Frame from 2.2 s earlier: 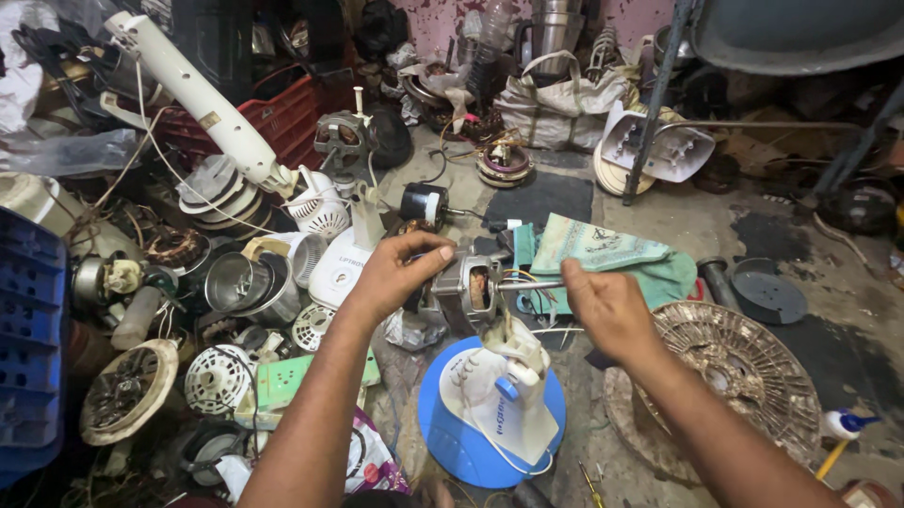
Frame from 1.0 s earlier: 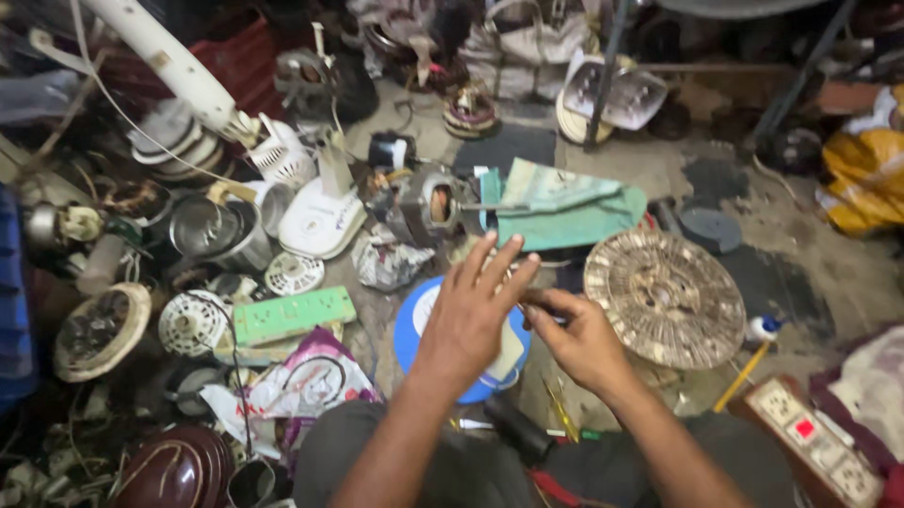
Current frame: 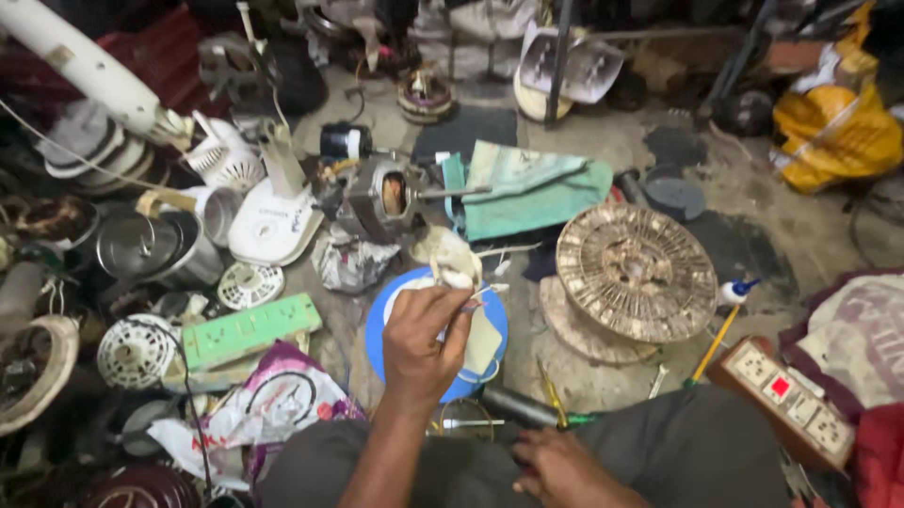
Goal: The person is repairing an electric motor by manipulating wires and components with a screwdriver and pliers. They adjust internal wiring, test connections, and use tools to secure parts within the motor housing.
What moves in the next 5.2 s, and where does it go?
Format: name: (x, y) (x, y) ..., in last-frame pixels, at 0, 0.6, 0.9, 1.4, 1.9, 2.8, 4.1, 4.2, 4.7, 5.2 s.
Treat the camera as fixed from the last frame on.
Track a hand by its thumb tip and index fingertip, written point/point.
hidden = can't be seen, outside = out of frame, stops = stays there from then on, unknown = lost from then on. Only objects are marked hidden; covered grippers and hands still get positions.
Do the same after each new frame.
red-handled wire stripper pliers: (620, 447) (716, 400) (709, 438) (568, 337) (532, 317) (527, 327) (512, 309) (512, 309) (514, 311) (602, 267)
white fan power cord: (480, 294) (454, 264) (465, 301) (497, 302) (501, 304) (502, 306) (488, 304) (487, 304) (487, 305) (494, 298)
left hand: (468, 310)/(467, 291) (451, 288)/(447, 277) (452, 294)/(441, 283) (484, 314)/(487, 287) (481, 320)/(489, 289) (488, 311)/(483, 303) (484, 302)/(478, 292) (483, 302)/(477, 291) (484, 302)/(478, 290) (480, 306)/(470, 290)
right hand: (520, 487)/(518, 456) (754, 431)/(741, 396) (707, 450)/(710, 404) (579, 369)/(571, 315) (534, 343)/(529, 306) (522, 355)/(523, 313) (517, 328)/(516, 283) (517, 325)/(515, 286) (519, 335)/(515, 294) (598, 290)/(595, 260)

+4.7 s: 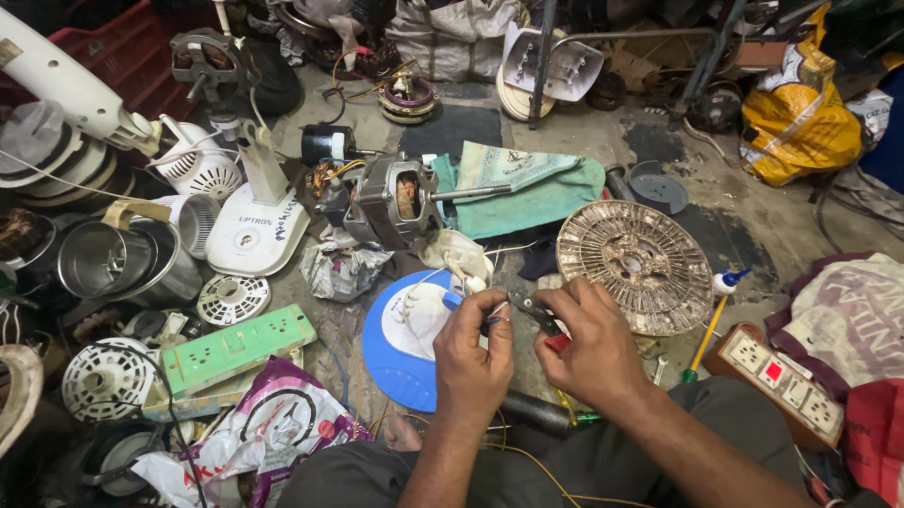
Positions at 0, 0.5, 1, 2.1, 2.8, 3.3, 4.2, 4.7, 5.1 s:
red-handled wire stripper pliers: (544, 319) (629, 269) (579, 307) (543, 322) (609, 274) (543, 324) stops
right hand: (541, 342)/(536, 300) (619, 292)/(613, 262) (566, 330)/(565, 296) (544, 346)/(541, 300) (590, 296)/(589, 274) (540, 356)/(547, 308) (540, 347)/(540, 303) (544, 344)/(545, 305) (545, 340)/(546, 299)

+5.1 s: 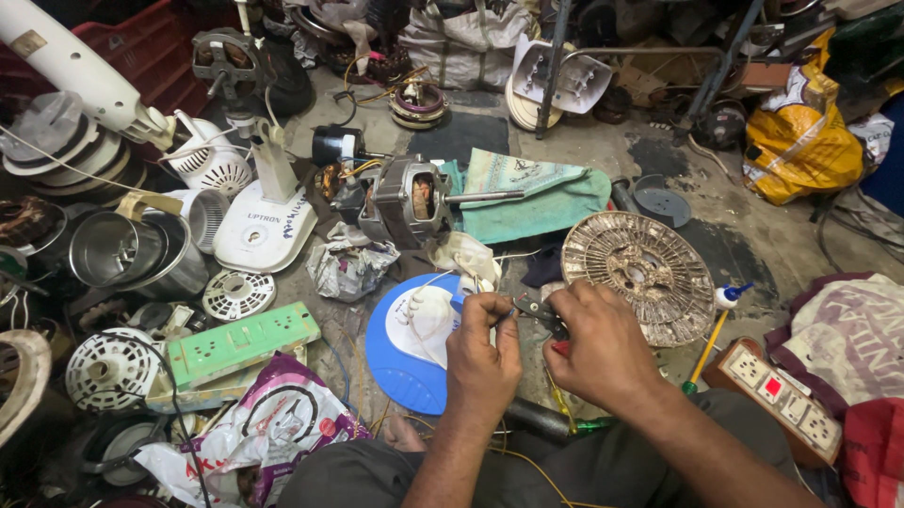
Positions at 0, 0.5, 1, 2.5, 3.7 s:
red-handled wire stripper pliers: (551, 322) (807, 227) hidden (563, 285) (561, 284)
white fan power cord: (504, 313) (446, 283) (494, 297) (510, 272) (511, 272)
left hand: (510, 317)/(501, 304) (479, 310)/(476, 302) (496, 304)/(496, 288) (519, 266)/(517, 259) (511, 272)/(505, 249)
right hand: (553, 343)/(554, 302) (769, 229)/(776, 209) (605, 425)/(594, 401) (558, 302)/(573, 260) (554, 306)/(567, 259)

